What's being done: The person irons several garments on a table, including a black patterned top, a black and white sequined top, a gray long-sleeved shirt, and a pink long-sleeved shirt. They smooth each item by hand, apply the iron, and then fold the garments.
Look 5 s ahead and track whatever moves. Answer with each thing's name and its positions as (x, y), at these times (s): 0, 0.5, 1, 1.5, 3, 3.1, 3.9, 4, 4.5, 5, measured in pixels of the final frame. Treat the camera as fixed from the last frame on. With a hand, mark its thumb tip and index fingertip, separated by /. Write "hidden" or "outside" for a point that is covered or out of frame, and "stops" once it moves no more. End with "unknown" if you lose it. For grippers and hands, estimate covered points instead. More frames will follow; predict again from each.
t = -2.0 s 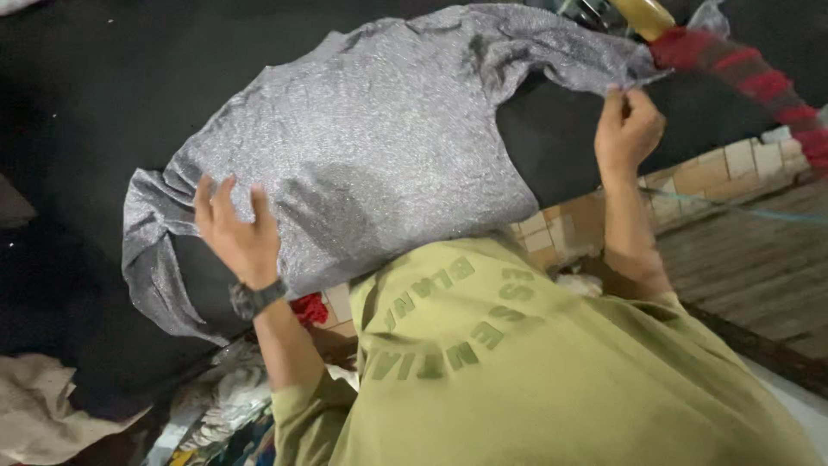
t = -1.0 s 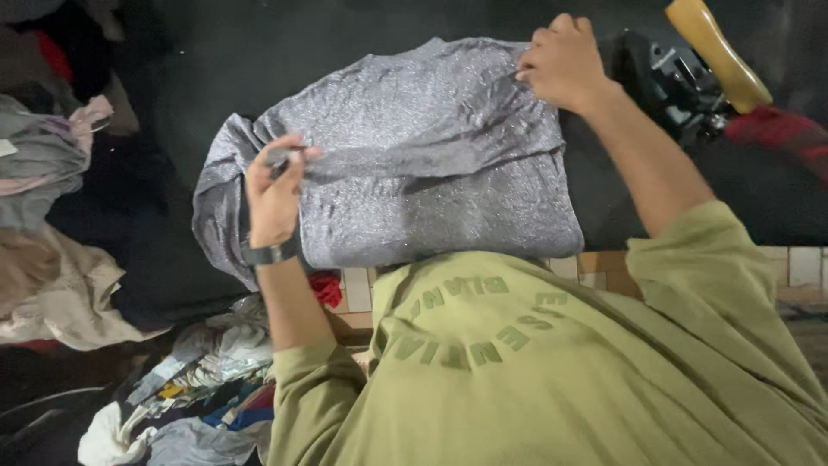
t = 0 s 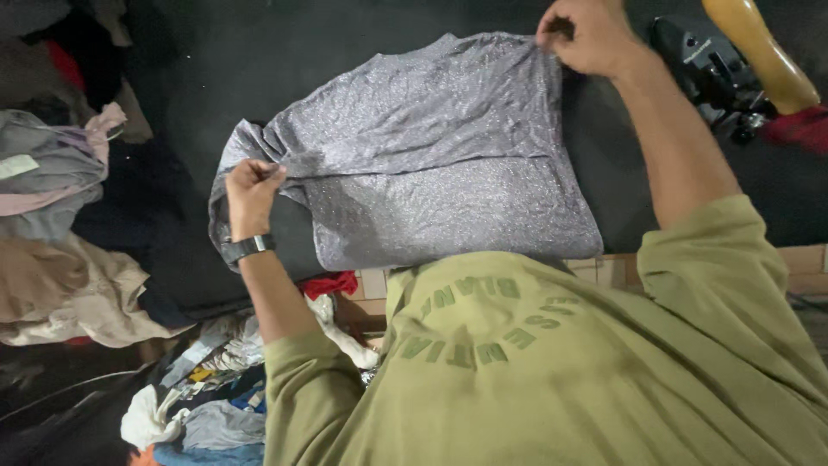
gray sparkly long-sleeved shirt: (433, 153) (435, 157) (433, 153) (430, 152) (437, 151) (440, 153) (427, 161) (410, 176) (455, 158) (459, 153)
left hand: (280, 165)/(271, 167) (314, 169)/(300, 178) (330, 173)/(312, 182) (288, 146)/(276, 148) (390, 160)/(389, 140) (391, 160)/(393, 143) (109, 194)/(90, 186) (161, 161)/(128, 148) (336, 128)/(326, 109) (328, 98)/(322, 94)
right hand: (540, 42)/(544, 37) (518, 96)/(522, 60) (516, 93)/(520, 51) (514, 88)/(521, 46) (447, 96)/(466, 75) (442, 97)/(455, 62) (406, 130)/(427, 86) (455, 121)/(461, 87) (576, 165)/(553, 142) (639, 92)/(624, 89)

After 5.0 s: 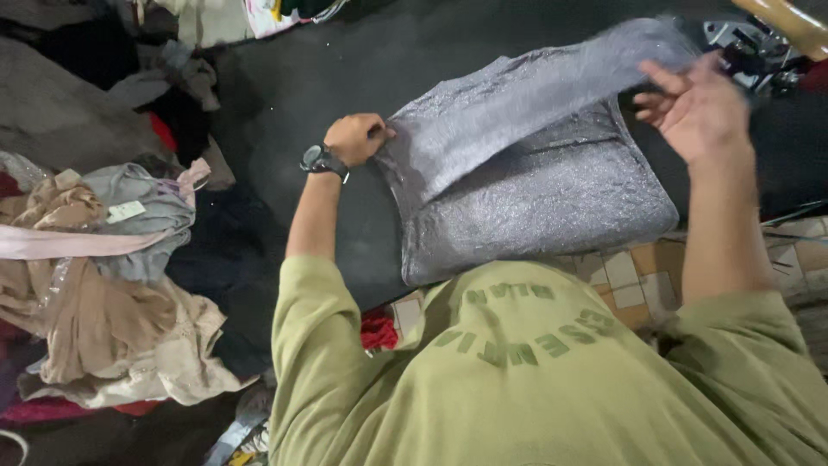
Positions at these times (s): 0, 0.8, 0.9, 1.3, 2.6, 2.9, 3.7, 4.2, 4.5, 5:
gray sparkly long-sleeved shirt: (517, 162) (507, 162) (509, 161) (503, 160) (491, 117) (495, 121) (502, 135) stops
white plastic sack: hidden hidden hidden hidden outside outside outside outside outside (392, 330)
left hand: (390, 133)/(383, 131) (434, 121)/(429, 120) (472, 127)/(461, 118) (454, 153)/(441, 132) (376, 243)/(365, 240) (349, 266)/(341, 271) outside outside (215, 403)/(224, 404) (466, 293)/(466, 298)
right hand: (681, 77)/(664, 79) (513, 134)/(521, 131) (498, 157)/(503, 142) (507, 138)/(514, 102) (634, 120)/(634, 109) (585, 142)/(586, 129) (461, 232)/(463, 214) unknown

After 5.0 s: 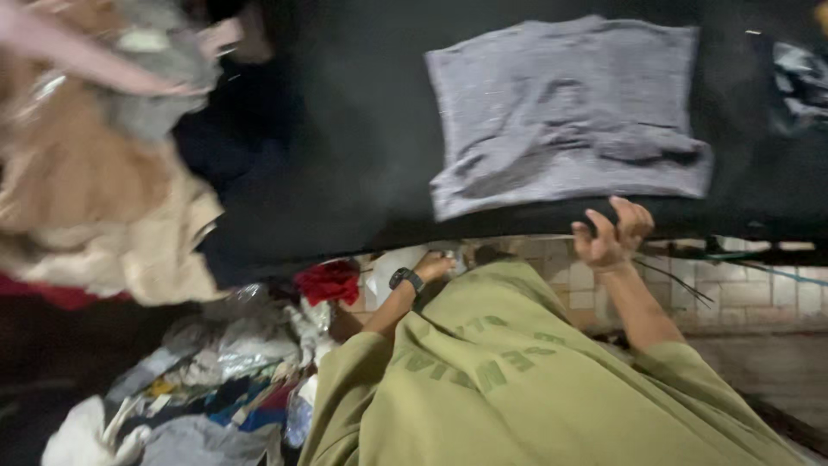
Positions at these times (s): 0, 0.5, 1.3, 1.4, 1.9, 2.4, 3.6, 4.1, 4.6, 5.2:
gray sparkly long-sleeved shirt: (567, 114) (524, 131) (523, 139) (523, 141) (529, 146) (537, 142) (522, 138) (525, 126) (521, 119) (524, 111)
steam iron with wooden handle: (800, 80) (800, 80) (800, 80) (800, 80) (800, 80) (800, 80) (800, 80) (800, 80) (800, 80) (774, 73)
white plastic sack: (392, 272) hidden hidden hidden hidden hidden hidden (435, 267) stops
left hand: (466, 254)/(462, 260) (482, 215)/(471, 212) (437, 92)/(427, 92) (446, 90)/(437, 88) (444, 87)/(446, 72) (390, 107)/(388, 88) (431, 123)/(411, 119) (416, 203)/(408, 206) (427, 206)/(414, 206) (422, 194)/(409, 198)
right hand: (576, 217)/(592, 207) (641, 165)/(645, 145) (668, 86)/(663, 87) (667, 87)/(658, 93) (666, 96)/(665, 85) (758, 83)/(776, 66) (661, 113)/(681, 103) (686, 163)/(692, 161) (649, 172)/(661, 145) (777, 67)/(806, 58)

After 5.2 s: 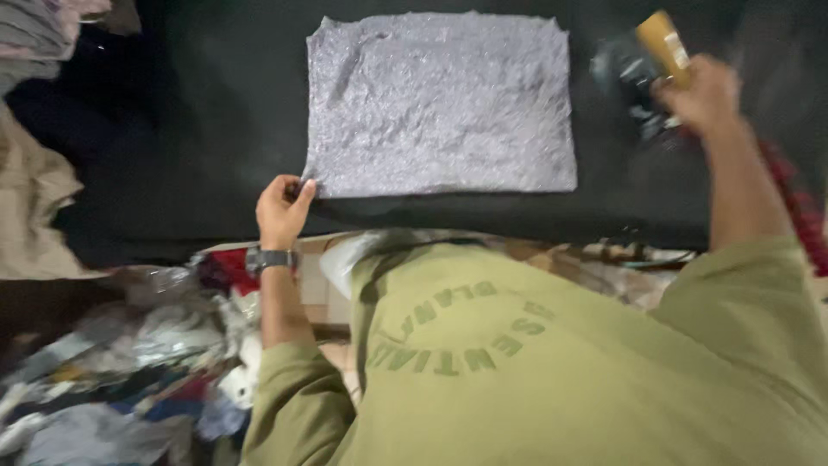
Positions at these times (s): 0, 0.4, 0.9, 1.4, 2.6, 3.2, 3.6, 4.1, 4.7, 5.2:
gray sparkly long-sleeved shirt: (440, 106) (437, 103) (440, 107) (447, 108) (444, 93) (427, 113) (441, 118) (437, 118) (454, 65) (456, 37)
steam iron with wooden handle: (647, 80) (529, 49) (543, 163) (504, 96) (317, 125) (437, 34) (413, 198) (636, 133) (665, 110) (665, 110)
left hand: (313, 180)/(303, 183) (310, 174)/(299, 178) (302, 188)/(299, 188) (336, 25)/(317, 19) (308, 207)/(302, 210) (320, 196)/(315, 205) (290, 208)/(275, 209) (294, 205)/(280, 208) (384, 119)/(370, 105) (326, 116)/(340, 94)
right hand: (652, 75)/(679, 69) (537, 36)/(559, 16) (562, 156)/(557, 143) (516, 93)/(529, 80) (337, 158)/(291, 91) (408, 42)/outside (430, 225)/(433, 190) (631, 130)/(682, 113) outside (598, 26)/(608, 10)

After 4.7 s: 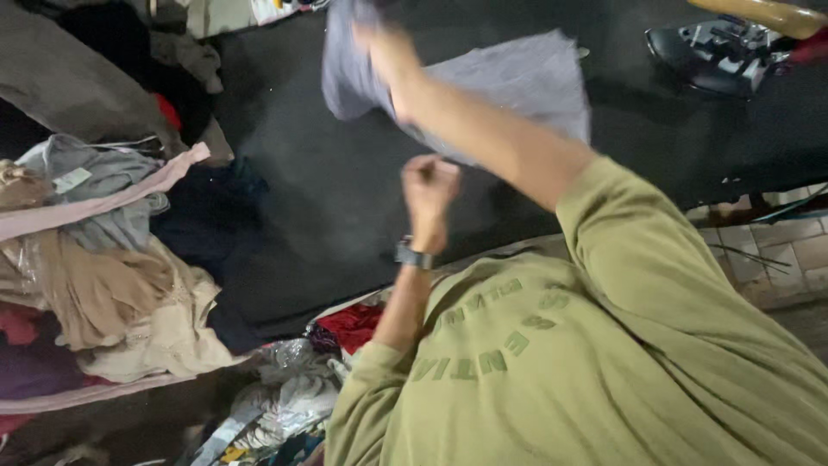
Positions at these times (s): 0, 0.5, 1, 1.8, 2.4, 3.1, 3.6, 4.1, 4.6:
gray sparkly long-sleeved shirt: (485, 91) (479, 67) (484, 119) (471, 131) (490, 128) (480, 133) (465, 116) (465, 134) (484, 116)
steam iron with wooden handle: (724, 49) (724, 49) (724, 49) (724, 49) (721, 67) (501, 21) (589, 136) (487, 102) (349, 102)
left hand: (437, 160)/(421, 153) (387, 175)/(393, 153) (382, 173)/(369, 160) (334, 95)/(327, 99) (350, 101)/(340, 112) (337, 85)/(331, 102) (343, 119)/(328, 118) (401, 237)/(387, 233) (396, 252)/(388, 252)
right hand: (350, 54)/(341, 65) (616, 0)/outside (614, 87)/(632, 72) (532, 18)/(542, 1) (741, 59)/(770, 35) (499, 7)/outside (620, 136)/(597, 121) (509, 90)/(466, 57) (338, 99)/(302, 62)

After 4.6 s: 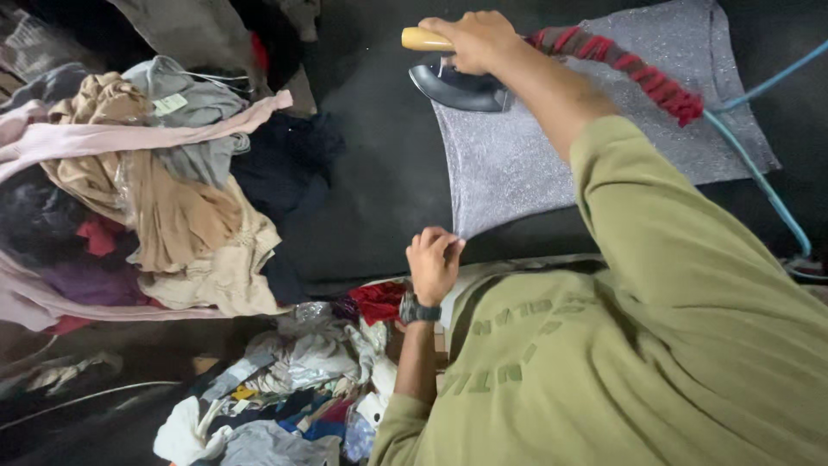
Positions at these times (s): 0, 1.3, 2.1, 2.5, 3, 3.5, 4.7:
gray sparkly long-sleeved shirt: (602, 116) (580, 121) stops
steam iron with wooden handle: (459, 75) (560, 215) (693, 69) (734, 170) (611, 52) (544, 108) outside
left hand: (463, 239)/(456, 237) (497, 223)/(476, 183) (490, 211)/(470, 181) (494, 213)/(472, 183) (502, 210)/(477, 177) (498, 208)/(476, 176) (478, 186)/(445, 175)
right hand: (441, 70)/(413, 23) (573, 222)/(559, 204) (684, 67)/(720, 25) (766, 175)/(775, 152) (622, 41)/(628, 8) (534, 98)/(528, 82) (727, 121)/(773, 120)

